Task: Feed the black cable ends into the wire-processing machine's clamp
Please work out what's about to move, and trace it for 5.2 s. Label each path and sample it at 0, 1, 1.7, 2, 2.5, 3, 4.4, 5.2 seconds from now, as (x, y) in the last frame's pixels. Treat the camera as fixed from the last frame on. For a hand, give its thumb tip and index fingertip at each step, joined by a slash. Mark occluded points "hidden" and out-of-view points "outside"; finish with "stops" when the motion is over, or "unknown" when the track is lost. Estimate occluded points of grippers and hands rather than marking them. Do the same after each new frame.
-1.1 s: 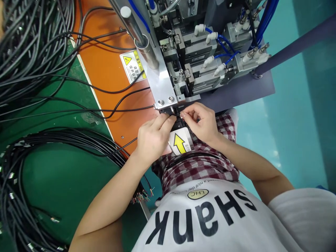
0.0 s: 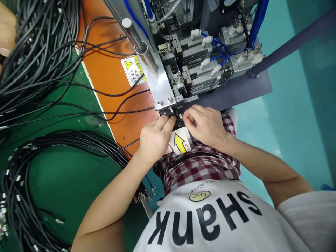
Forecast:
black cable with stripped end: (129, 144) (128, 148) (116, 122) (106, 101) (111, 101) stops
black cable with stripped end: hidden hidden hidden hidden hidden hidden (76, 169) (111, 154)
left hand: (170, 125)/(175, 118) (163, 137)/(165, 122) (152, 142)/(156, 124) (133, 129)/(140, 110) (72, 137)/(56, 145) (98, 149)/(106, 144) (61, 167)/(74, 158) (127, 155)/(132, 145)
right hand: (187, 117)/(187, 121) (181, 113)/(186, 118) (200, 109)/(193, 118) (202, 122)/(198, 126) (217, 129)/(214, 130) unknown

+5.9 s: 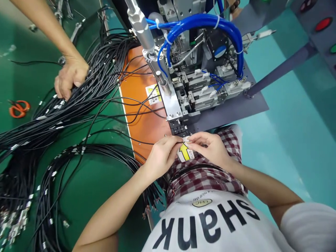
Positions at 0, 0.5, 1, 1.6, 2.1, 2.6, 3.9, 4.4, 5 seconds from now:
black cable with stripped end: (134, 139) (134, 138) (135, 141) (134, 145) (134, 145) (134, 147) (138, 142) (140, 130) (142, 129)
left hand: (181, 146)/(185, 143) (183, 144)/(185, 142) (184, 142)/(184, 137) (186, 140)/(185, 139) (185, 140)/(183, 139) (185, 138)/(184, 139) (185, 140)/(185, 137) (176, 132)/(181, 128) (175, 132)/(182, 127)
right hand: (188, 145)/(188, 140) (192, 138)/(191, 139) (186, 141)/(188, 142) (186, 141)/(187, 144) (187, 142)/(188, 144) (188, 140)/(187, 140) (190, 132)/(193, 135) (186, 122)/(189, 126) (186, 121)/(189, 125)

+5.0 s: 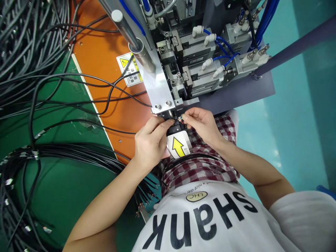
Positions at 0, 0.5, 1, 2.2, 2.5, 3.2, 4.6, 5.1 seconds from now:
black cable with stripped end: (113, 130) (113, 130) (112, 128) (112, 129) (113, 128) (112, 124) (102, 108) (107, 98)
left hand: (165, 129)/(174, 122) (167, 129)/(176, 121) (165, 129)/(175, 121) (164, 130)/(175, 123) (165, 129)/(173, 124) (165, 131)/(174, 124) (62, 116)/(75, 110) (135, 177)/(142, 169)
right hand: (181, 115)/(184, 120) (182, 116)/(186, 120) (183, 117)/(185, 120) (184, 122)/(183, 125) (185, 118)/(186, 121) (179, 116)/(183, 121) (208, 134)/(206, 129) (202, 151)/(199, 146)

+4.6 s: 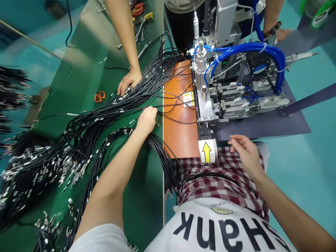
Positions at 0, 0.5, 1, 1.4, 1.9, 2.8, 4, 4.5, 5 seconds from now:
black cable with stripped end: hidden (158, 138) (170, 130) (175, 130) (176, 133) (176, 134) (174, 137) (175, 137) (178, 130)
left hand: (155, 114)/(159, 113) (180, 154)/(184, 152) (194, 140)/(196, 137) (211, 142)/(212, 142) (212, 143)/(214, 142) (214, 140)/(214, 140) (212, 138)/(210, 140) (214, 141)/(211, 141) (210, 139)/(211, 136)
right hand: (233, 141)/(232, 138) (228, 146)/(226, 144) (211, 149)/(211, 140) (214, 143)/(214, 141) (223, 134)/(225, 139) (214, 142)/(215, 144) (217, 139)/(214, 136) (216, 139)/(216, 141) (218, 135)/(219, 138)

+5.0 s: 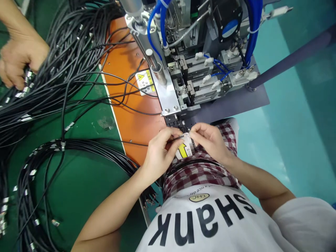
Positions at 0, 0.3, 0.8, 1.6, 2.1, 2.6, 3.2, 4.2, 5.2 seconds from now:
black cable with stripped end: (129, 142) (128, 130) (131, 127) (131, 127) (131, 127) (130, 129) (129, 129) (128, 128) (132, 124)
left hand: (180, 141)/(182, 137) (172, 128)/(176, 127) (173, 128)/(177, 126) (173, 129)/(178, 125) (171, 131)/(180, 124) stops
right hand: (189, 135)/(192, 138) (187, 120)/(189, 124) (185, 119)/(187, 123) (186, 120)/(189, 123) (188, 121)/(190, 124) (186, 121)/(188, 123) (187, 121)/(188, 124) (189, 115)/(186, 120) (189, 124)/(191, 122)

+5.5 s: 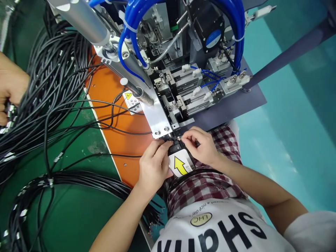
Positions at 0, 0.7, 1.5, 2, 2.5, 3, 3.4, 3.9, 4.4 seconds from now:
black cable with stripped end: (118, 155) (122, 153) (119, 154) (118, 156) (115, 162) (109, 156) (94, 147) (87, 128) (77, 135)
left hand: (166, 151)/(174, 143) (167, 150)/(174, 143) (165, 151)/(172, 144) (156, 167)/(159, 151) (157, 167)/(159, 152) (148, 158)/(150, 142) (78, 157)/(81, 148) (73, 144)/(74, 133) (86, 218)/(92, 217)
right hand: (184, 140)/(183, 142) (183, 137)/(184, 139) (180, 135)/(183, 139) (186, 134)/(185, 141) (184, 140)/(184, 144) (199, 139)/(194, 142) (207, 145)/(204, 145) (207, 147)/(206, 148) (205, 161)/(203, 159)

